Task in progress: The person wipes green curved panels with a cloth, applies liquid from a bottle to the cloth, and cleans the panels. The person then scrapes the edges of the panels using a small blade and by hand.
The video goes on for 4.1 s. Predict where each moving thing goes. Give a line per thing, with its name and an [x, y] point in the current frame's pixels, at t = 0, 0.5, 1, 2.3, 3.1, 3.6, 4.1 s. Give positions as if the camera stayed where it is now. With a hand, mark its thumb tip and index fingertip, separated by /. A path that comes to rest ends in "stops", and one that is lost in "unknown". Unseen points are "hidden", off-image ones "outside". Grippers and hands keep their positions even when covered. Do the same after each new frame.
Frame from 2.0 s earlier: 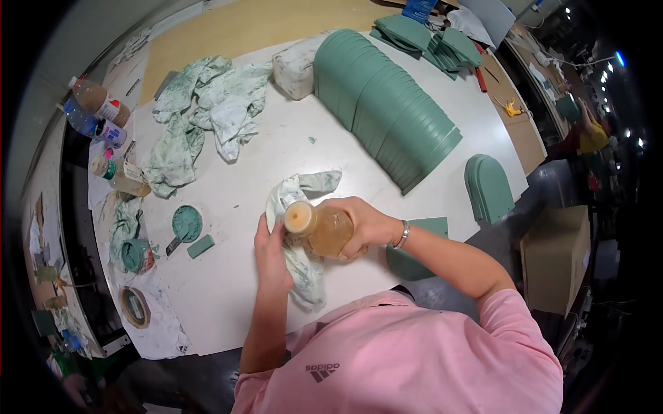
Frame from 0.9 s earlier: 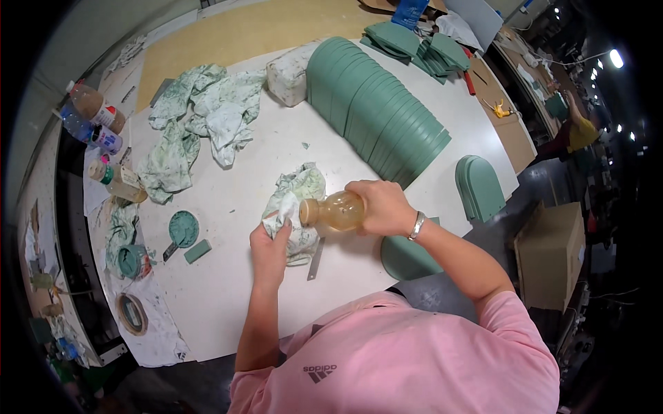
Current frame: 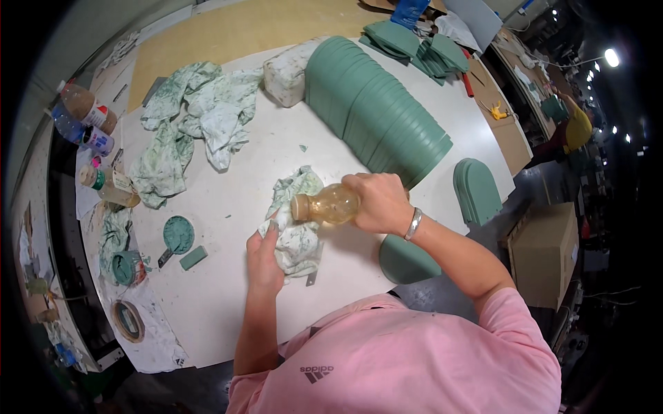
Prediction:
plastic bottle of amber liquid: [338, 204] [285, 119] [273, 120] stops
green-stained white cloth: [293, 226] [259, 242] [314, 236] [363, 248] [369, 237] [370, 245] [357, 207]
green arch-shaped panel: [408, 259] [408, 259] [411, 251] [408, 241] [409, 235] [405, 235] [404, 250]
left hand: [273, 225]/[283, 210] [218, 254]/[226, 228] [390, 250]/[397, 225] [409, 257]/[426, 245] [408, 250]/[418, 239] [411, 252]/[416, 243] [333, 194]/[337, 175]
right hand: [355, 208]/[348, 188] [273, 140]/[284, 104] [423, 263]/[440, 252] [406, 275]/[411, 271] stops

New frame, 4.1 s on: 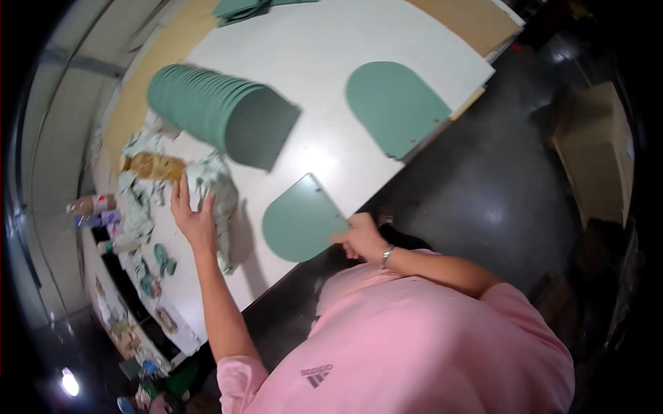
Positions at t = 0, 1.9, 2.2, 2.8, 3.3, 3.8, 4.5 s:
green arch-shaped panel: [301, 219] [311, 212] [305, 215] [312, 211] stops
small metal blade: hidden [322, 183] [326, 191] [327, 192] [319, 191] [303, 179] [308, 175]
left hand: [202, 198]/[190, 185] [311, 195]/[316, 179] [311, 203]/[314, 190] [318, 203]/[323, 189] [320, 209]/[327, 196] [303, 197]/[308, 184] [304, 192]/[309, 178]
right hand: [332, 236]/[341, 241] [339, 228]/[343, 235] [331, 227]/[337, 232] [343, 226]/[349, 232] stops

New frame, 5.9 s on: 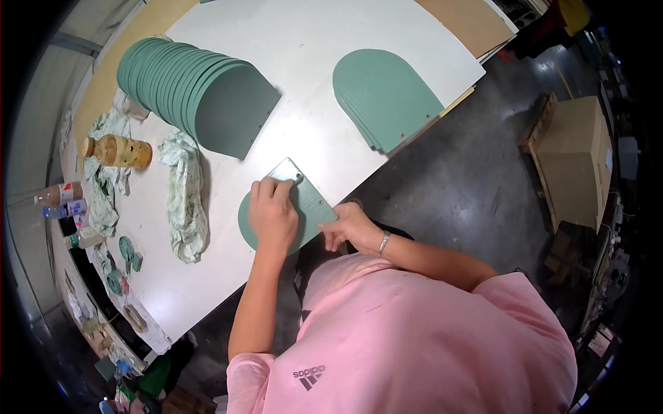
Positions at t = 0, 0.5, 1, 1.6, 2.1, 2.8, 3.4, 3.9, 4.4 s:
small metal blade: [294, 181] [315, 204] [315, 205] [302, 186] [289, 169] [287, 164] [300, 172] [288, 161] [289, 160]
left hand: [286, 197]/[293, 186] [308, 216]/[315, 205] [311, 221]/[317, 212] [296, 206]/[305, 193] [281, 176]/[285, 168] [276, 180]/[285, 165] [289, 186]/[295, 174] [283, 179]/[289, 166] [280, 174]/[287, 165]

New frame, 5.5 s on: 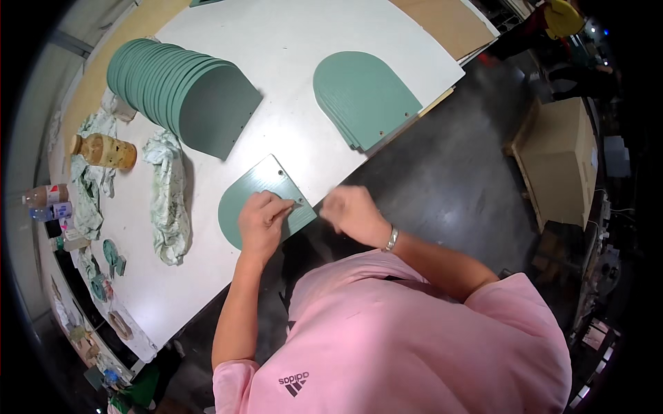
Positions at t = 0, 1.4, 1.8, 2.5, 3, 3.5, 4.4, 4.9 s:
green arch-shaped panel: [262, 202] [251, 204] [250, 204] [248, 205] [256, 211] [253, 210] [244, 203] [243, 204]
small metal blade: [293, 206] [294, 208] [294, 213] [288, 216] [227, 216] [292, 243] hidden hidden
left hand: [287, 210]/[291, 204] [289, 213]/[293, 207] [289, 215]/[293, 210] [278, 218]/[283, 213] [231, 226]/[232, 225] [271, 241]/[271, 241] [262, 233]/[264, 233] [284, 240]/[282, 236]
right hand: [321, 211]/[322, 208] [268, 178]/[251, 164] [268, 179]/[250, 164] [267, 180]/[251, 164] [283, 189]/[276, 165] [279, 190]/[287, 169] [255, 178]/[242, 167] [265, 173]/[253, 156]

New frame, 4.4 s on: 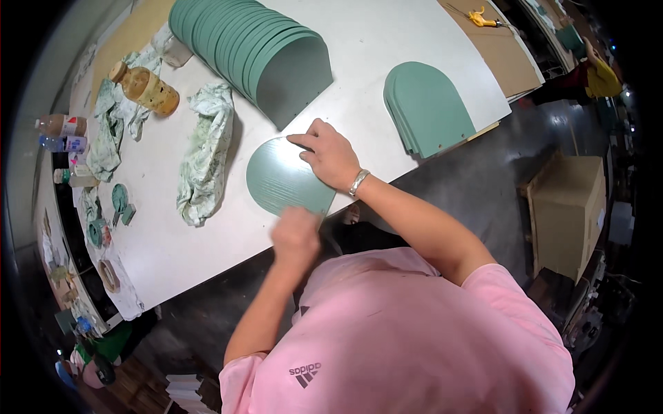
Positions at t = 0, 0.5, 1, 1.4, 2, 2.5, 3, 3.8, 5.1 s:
green arch-shaped panel: [290, 178] [290, 179] [304, 191] [306, 195] [306, 196] [299, 190] [301, 187] [317, 208] [310, 212]
small metal blade: hidden hidden [282, 185] [283, 153] hidden hidden [241, 172] hidden [302, 161]
left hand: [299, 212]/[302, 213] [320, 224]/[320, 220] [270, 189]/[268, 188] [284, 162]/[287, 161] [308, 167]/[310, 168] [309, 183]/[311, 180] [239, 176]/[237, 175] [304, 210]/[304, 208] [303, 171]/[303, 172]
right hand: [304, 156]/[293, 142] [316, 153]/[308, 134] [327, 230]/[301, 213] [332, 234]/[336, 234] [323, 223]/[328, 234] [322, 217]/[326, 229] [327, 230]/[305, 199] [351, 208]/[346, 202] [330, 224]/[326, 213]

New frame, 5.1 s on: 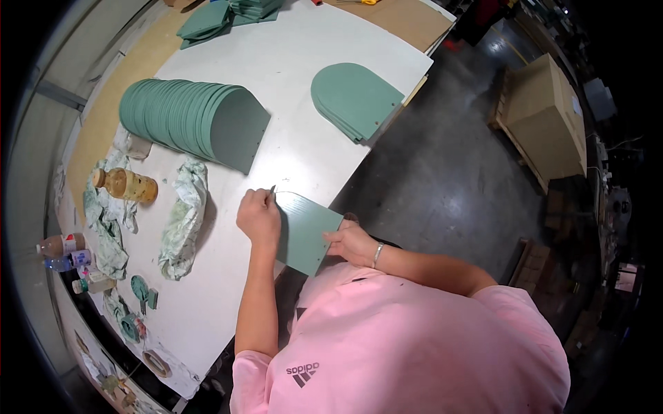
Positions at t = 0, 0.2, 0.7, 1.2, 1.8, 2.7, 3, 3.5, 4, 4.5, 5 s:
green-stained white cloth: [184, 217] [184, 217] [184, 217] [184, 217] [184, 217] [210, 216] [294, 208] [223, 233] [216, 222] [208, 261] [175, 267]
green arch-shaped panel: [301, 231] [288, 227] [298, 227] [300, 220] [298, 219] [310, 224] [320, 244] [294, 204] [293, 185] stops
small metal blade: [271, 190] [260, 199] [236, 218] hidden hidden [191, 296] [191, 296] [191, 296] [191, 296] hidden hidden
left hand: [279, 199]/[280, 200] [320, 212]/[320, 213] [245, 222]/[244, 222] [277, 247]/[279, 248] [306, 257]/[308, 257] [227, 229]/[221, 213] [282, 207]/[282, 192] [199, 223]/[208, 213] [196, 232]/[210, 211] [197, 269]/[201, 269] [161, 281]/[165, 281]
right hand: [323, 233]/[315, 226] [324, 233]/[317, 224] [327, 228]/[319, 221] [327, 216]/[323, 212] [326, 215]/[321, 211] [330, 220]/[322, 206] [325, 229]/[313, 211] [310, 187]/[306, 175] [251, 219]/[234, 208] [210, 192]/[197, 220] [208, 210]/[203, 197]

